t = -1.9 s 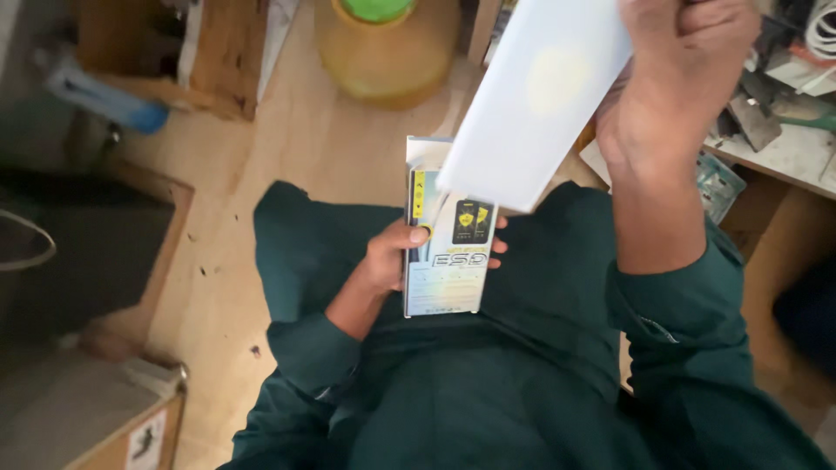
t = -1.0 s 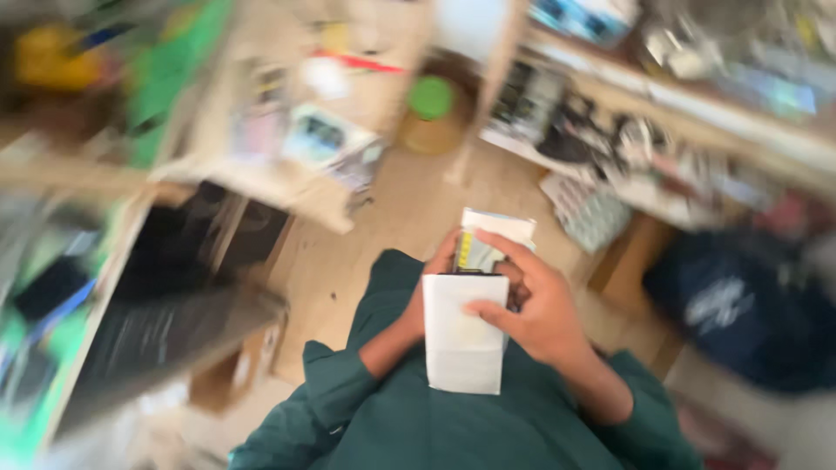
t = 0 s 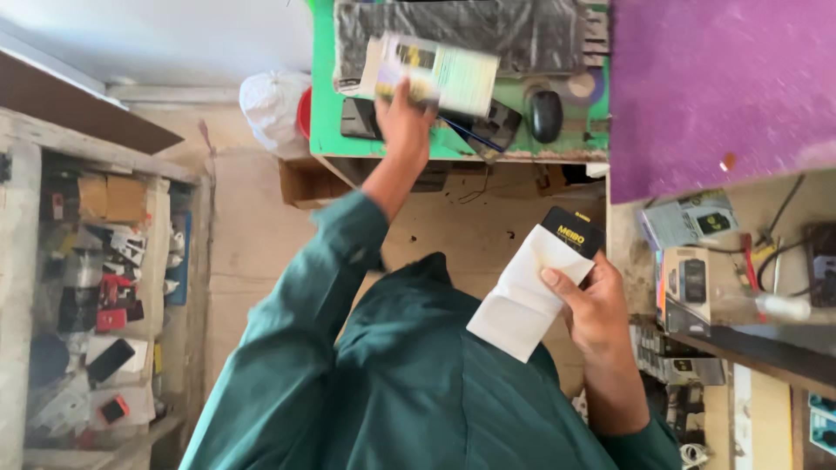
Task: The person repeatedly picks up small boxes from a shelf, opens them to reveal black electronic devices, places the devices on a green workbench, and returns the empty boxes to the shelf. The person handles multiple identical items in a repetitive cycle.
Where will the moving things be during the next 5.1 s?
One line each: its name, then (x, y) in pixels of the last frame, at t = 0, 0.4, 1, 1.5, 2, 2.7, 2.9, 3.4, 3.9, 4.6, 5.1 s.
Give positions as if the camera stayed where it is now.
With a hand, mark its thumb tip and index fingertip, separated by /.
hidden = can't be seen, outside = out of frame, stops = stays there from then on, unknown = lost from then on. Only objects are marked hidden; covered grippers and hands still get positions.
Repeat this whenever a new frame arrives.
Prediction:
holographic ESD screen protector box: (434, 74) (432, 21) (404, 7) stops
white paper sleeve: (529, 295) (521, 218) (476, 149) (566, 52) (541, 44) (541, 44) (541, 44) (541, 44) (541, 44) (524, 60) (427, 81)
black screen protector with yellow print: (572, 232) (552, 157) (428, 124) (376, 127) (386, 134) (388, 138) (389, 137) (388, 135) (386, 128) (392, 141) (410, 139)
left hand: (404, 73)/(393, 62) (411, 4)/(411, 15) (427, 109)/(423, 121) (336, 115)/(348, 126) (346, 129)/(341, 117) (343, 132)/(341, 123) (343, 131)/(341, 121) (343, 132)/(340, 122) (376, 107)/(378, 102) (378, 106)/(398, 108) (406, 107)/(418, 120)
right hand: (549, 271)/(557, 241) (536, 193)/(539, 165) (459, 147)/(448, 99) (568, 46)/(570, 4) (422, 164)/(424, 140) (425, 170)/(427, 150) (425, 170)/(429, 147) (422, 163)/(431, 135) (454, 133)/(451, 130) (530, 78)/(536, 65) (431, 136)/(432, 137)

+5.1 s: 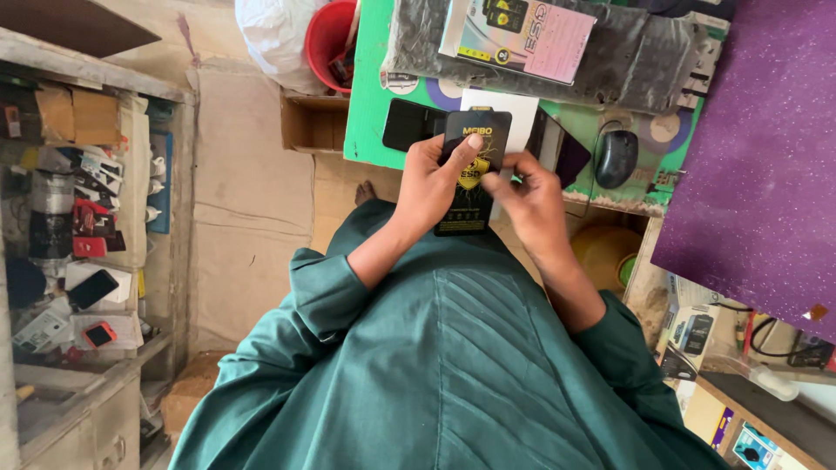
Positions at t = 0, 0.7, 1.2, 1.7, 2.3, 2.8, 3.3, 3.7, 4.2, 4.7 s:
holographic ESD screen protector box: (519, 34) (519, 34) (519, 34) (519, 34) (560, 4) (585, 291) (505, 390) (446, 465) outside outside
white paper sleeve: (509, 115) (504, 166) (502, 179) (557, 115) (605, 158) (739, 184) (671, 258) (663, 404) outside outside
black screen protector with yellow print: (472, 171) (633, 46) (571, 72) hidden hidden hidden hidden hidden hidden hidden
left hand: (477, 139)/(485, 150) (493, 180)/(491, 161) (487, 166)/(493, 152) (468, 73)/(455, 47) outside (550, 210)/(533, 196) (487, 352)/(539, 268) (402, 468)/(481, 370) outside outside
right hand: (496, 173)/(495, 171) (629, 55)/outside (586, 78)/(640, 13) (593, 91)/(598, 68) (655, 141)/(653, 119) (817, 188)/(833, 146) (744, 280)/(760, 239) (773, 453)/(758, 420) outside outside

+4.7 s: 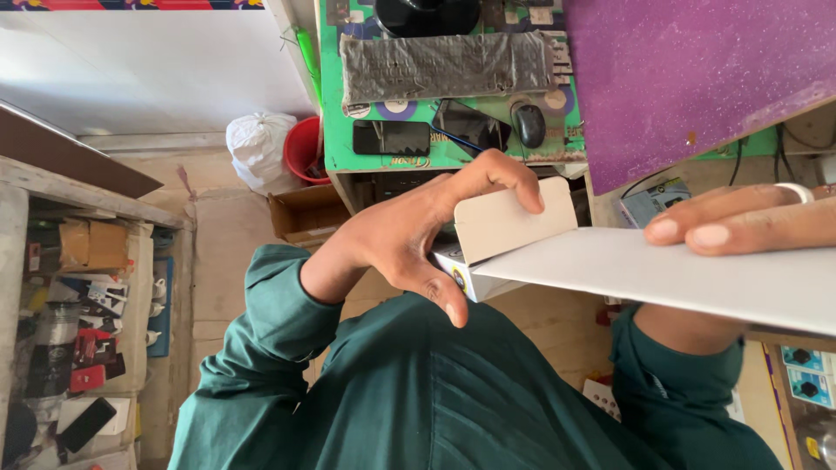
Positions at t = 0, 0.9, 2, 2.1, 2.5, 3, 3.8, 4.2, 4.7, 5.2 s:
holographic ESD screen protector box: (507, 242) (515, 302) outside outside outside outside outside outside (726, 465) (674, 434)
left hand: (463, 334)/(523, 208) (484, 246)/(537, 226) (656, 414)/(639, 422) (687, 441)/(682, 445) (733, 464)/outside (740, 463)/(722, 454) outside (668, 449)/(658, 407) (672, 440)/(678, 393) (630, 411)/(661, 412)
right hand: (736, 255)/(698, 227) (574, 259)/(575, 229) (684, 452)/(666, 460) outside outside outside outside outside outside/(681, 463) (630, 422)/(643, 416)

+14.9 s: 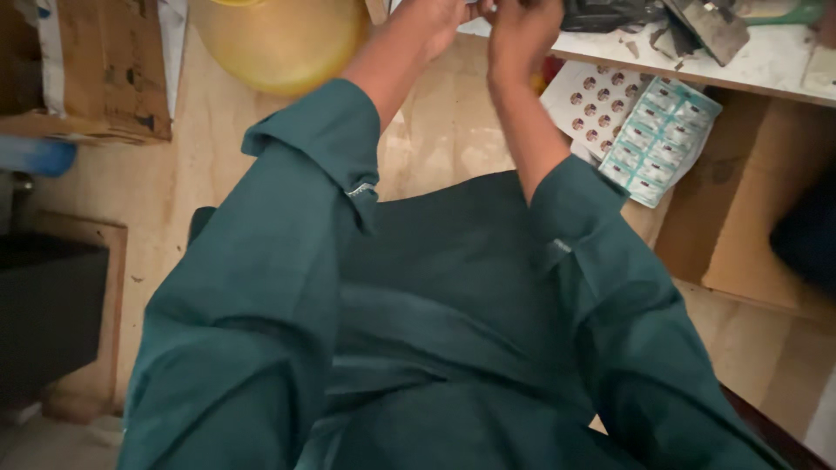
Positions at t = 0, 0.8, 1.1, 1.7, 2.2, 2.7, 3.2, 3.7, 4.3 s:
holographic ESD screen protector box: hidden (546, 102) (485, 187) (383, 249) (345, 276) (348, 296) (357, 304) (321, 297) (306, 296)
white paper sleeve: hidden hidden hidden hidden hidden hidden (399, 208) (376, 381) (364, 367)

